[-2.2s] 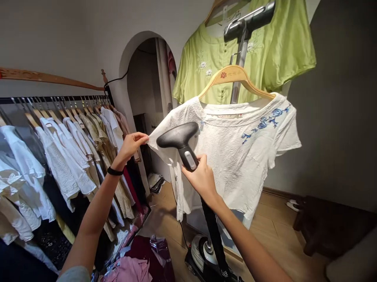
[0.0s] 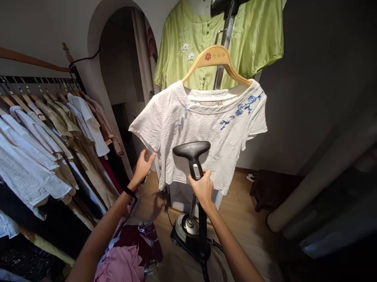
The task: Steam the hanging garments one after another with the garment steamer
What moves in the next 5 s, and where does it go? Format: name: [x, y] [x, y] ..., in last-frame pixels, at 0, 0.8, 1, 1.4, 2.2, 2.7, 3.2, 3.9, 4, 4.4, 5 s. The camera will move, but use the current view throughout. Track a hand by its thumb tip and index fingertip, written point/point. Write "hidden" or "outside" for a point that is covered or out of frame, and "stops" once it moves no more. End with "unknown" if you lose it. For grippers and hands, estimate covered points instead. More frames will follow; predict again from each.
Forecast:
black garment steamer head: [193, 154] [169, 152] [164, 159] [166, 164] [169, 169] [167, 175] [167, 178] [200, 204] [209, 197] [206, 162] [188, 189]
left hand: [152, 149]/[148, 145] [153, 136]/[148, 138] [153, 137]/[149, 139] [158, 145]/[155, 137] [160, 147]/[159, 141] [164, 151]/[163, 145] [164, 148]/[163, 140] [162, 152]/[160, 140] [164, 168]/[160, 153] [165, 180]/[165, 180] [152, 179]/[154, 181]
right hand: [191, 174]/[200, 172] [171, 173]/[178, 170] [166, 179]/[173, 176] [168, 183]/[174, 180] [170, 187]/[176, 183] [168, 192]/[174, 189] [168, 196]/[174, 193] [199, 226]/[210, 225] [203, 216]/[217, 217] [201, 182]/[213, 182] [188, 207]/[197, 206]

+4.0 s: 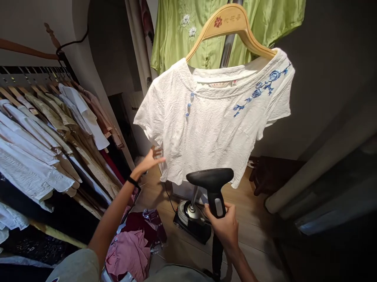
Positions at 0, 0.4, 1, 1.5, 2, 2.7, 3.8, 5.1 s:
black garment steamer head: [212, 185] [209, 150] [191, 177] [177, 176] [177, 168] [174, 169] [204, 144] [216, 159]
white blue-flowered blouse on wooden hanger: [210, 128] [211, 128] [204, 126] [203, 127] [203, 125] [203, 125] [196, 131] [193, 133]
left hand: [165, 159]/[161, 144] [167, 171]/[167, 170] [154, 170]/[156, 172] [151, 171]/[152, 175] [150, 171]/[150, 173] [150, 175]/[150, 180] [151, 171]/[151, 176] [153, 172]/[152, 178]
right hand: [206, 204]/[220, 204] [204, 171]/[216, 170] [191, 195]/[200, 194] [180, 195]/[186, 192] [178, 189]/[186, 187] [175, 188]/[183, 186] [201, 164]/[211, 162] [215, 179]/[225, 179]

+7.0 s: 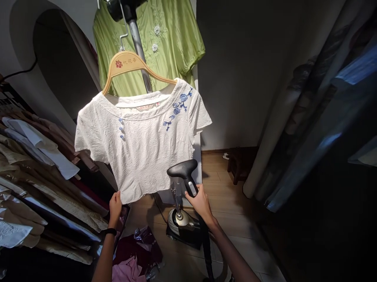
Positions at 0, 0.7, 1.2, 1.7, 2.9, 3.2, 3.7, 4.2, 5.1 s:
black garment steamer head: [184, 172] [172, 174] [155, 160] [154, 158] [163, 168] [163, 135] [159, 164] [228, 156] [220, 123]
white blue-flowered blouse on wooden hanger: [148, 145] [151, 146] [155, 145] [155, 145] [153, 147] [152, 149] [152, 147] [154, 145] [139, 156]
left hand: [120, 192]/[120, 199] [118, 193]/[121, 198] [120, 194]/[122, 200] [119, 196]/[121, 203] [115, 197]/[117, 204] [115, 197]/[118, 203] [116, 195]/[118, 202] [167, 178]/[160, 178] [193, 178]/[194, 182]
right hand: [187, 191]/[195, 189] [177, 194]/[184, 191] [159, 182]/[167, 177] [157, 181]/[166, 176] [164, 189]/[173, 186] [161, 159]/[173, 156] [160, 186]/[170, 183] [215, 177]/[232, 178] [226, 147]/[236, 141]

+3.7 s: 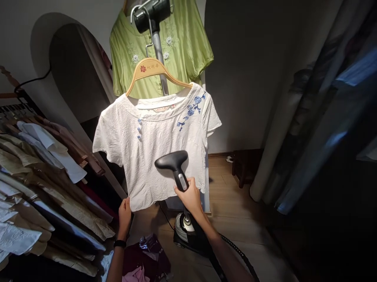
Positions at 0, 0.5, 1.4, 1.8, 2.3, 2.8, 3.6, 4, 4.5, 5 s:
black garment steamer head: [174, 164] [243, 155] [234, 123] [204, 126] [205, 159] [214, 128] [197, 162] [200, 193] [196, 178] [201, 185]
white blue-flowered blouse on wooden hanger: [163, 149] [168, 146] [151, 158] [150, 163] [157, 162] [161, 159] [158, 151] [158, 151] [161, 147] [164, 144]
left hand: [129, 198]/[130, 205] [183, 178]/[176, 179] [205, 180]/[205, 184] [207, 212]/[208, 218] [207, 219]/[207, 223] [208, 220]/[209, 223] [214, 219]/[211, 220] [214, 217]/[210, 218] [218, 219]/[213, 219] [223, 210]/[218, 208]
right hand: [177, 186]/[186, 183] [232, 176]/[248, 177] [242, 147]/[250, 141] [215, 149]/[220, 142] [219, 179]/[223, 173] [224, 153]/[229, 147] [216, 182]/[216, 174] [222, 207]/[223, 202] [221, 193]/[219, 188] [230, 190]/[224, 189]

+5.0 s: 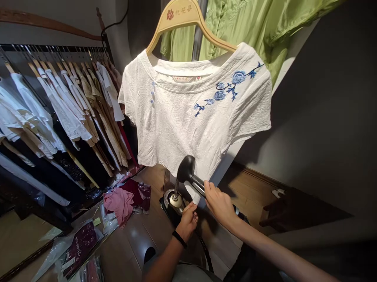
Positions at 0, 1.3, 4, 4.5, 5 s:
black garment steamer head: [188, 172] [206, 159] [202, 160] [183, 173] [176, 175]
white blue-flowered blouse on wooden hanger: [183, 121] [186, 123] [164, 123] [148, 125] [146, 127]
left hand: [198, 205]/[196, 201] [199, 205]/[197, 204] [172, 166]/[170, 170] [156, 172]/[156, 173] [154, 174]/[149, 178]
right hand: [212, 194]/[206, 189] [217, 188]/[224, 181] [201, 179]/[209, 178] [184, 191]/[190, 189] [178, 193]/[183, 190]

